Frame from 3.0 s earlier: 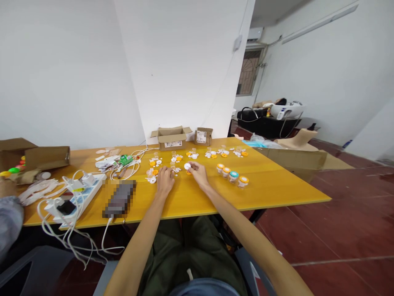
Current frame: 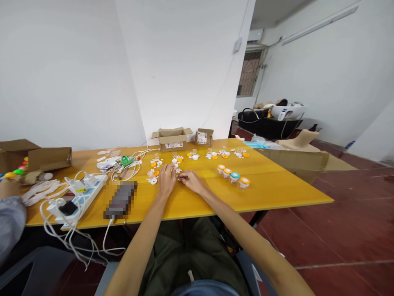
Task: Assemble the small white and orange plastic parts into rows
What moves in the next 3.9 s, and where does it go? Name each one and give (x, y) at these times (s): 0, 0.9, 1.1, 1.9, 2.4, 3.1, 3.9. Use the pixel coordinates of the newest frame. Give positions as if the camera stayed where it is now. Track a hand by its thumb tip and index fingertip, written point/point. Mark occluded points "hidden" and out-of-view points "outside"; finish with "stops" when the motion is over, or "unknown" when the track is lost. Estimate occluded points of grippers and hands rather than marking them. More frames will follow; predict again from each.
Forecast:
right hand: (180, 180)/(175, 182) (179, 182)/(174, 180) (177, 183)/(175, 184) (182, 175)/(177, 170) (182, 177)/(177, 177) stops

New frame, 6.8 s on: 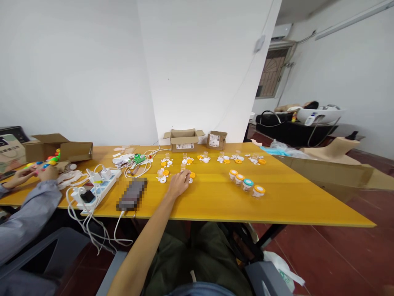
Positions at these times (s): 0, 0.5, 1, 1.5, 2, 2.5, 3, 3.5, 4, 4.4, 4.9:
white round plastic disc: (190, 180) (190, 180) (190, 180) (193, 179) (196, 178) (199, 176) (200, 178) (202, 182) stops
orange plastic cap: (193, 175) (193, 175) (193, 175) (193, 175) (193, 175) (204, 173) hidden hidden hidden hidden hidden
left hand: (188, 176)/(190, 175) (188, 176)/(191, 175) (185, 173)/(189, 172) (192, 178)/(190, 168) (192, 177)/(192, 170) (197, 182)/(199, 178) (197, 181)/(200, 177) (198, 181)/(197, 181) stops

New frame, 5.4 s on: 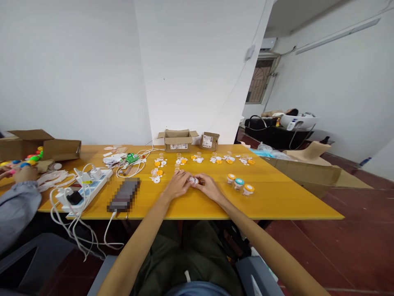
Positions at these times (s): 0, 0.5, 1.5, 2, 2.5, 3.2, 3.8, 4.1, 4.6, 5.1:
clear plastic cup: (177, 168) (177, 168) (177, 168) (177, 168) (185, 172) (193, 175) (205, 168) (205, 168) (201, 171) (201, 168)
left hand: (191, 182)/(193, 180) (192, 180)/(190, 182) (191, 179)/(188, 182) (188, 175)/(185, 179) (186, 174)/(186, 172) (192, 179)/(193, 172) (192, 181)/(196, 180) (194, 182)/(194, 183) stops
right hand: (190, 185)/(190, 180) (189, 187)/(191, 183) (189, 186)/(190, 183) (190, 184)/(190, 180) (189, 185)/(191, 181) (192, 177)/(193, 176) (200, 169)/(208, 169) (200, 165)/(204, 167) (198, 170)/(197, 169) (200, 170)/(194, 166)

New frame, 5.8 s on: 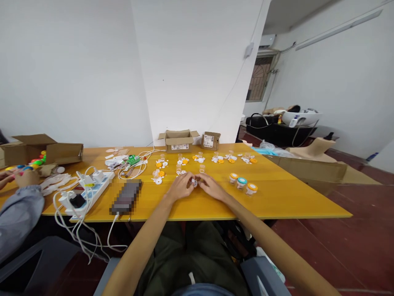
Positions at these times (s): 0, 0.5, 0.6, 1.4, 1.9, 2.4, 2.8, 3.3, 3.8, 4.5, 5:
right hand: (196, 183)/(191, 180) (191, 184)/(190, 180) (192, 183)/(191, 180) (194, 181)/(191, 180) (193, 186)/(194, 181) (194, 180)/(194, 181) (195, 178)/(195, 180) (194, 177)/(195, 182) (196, 177)/(199, 184) stops

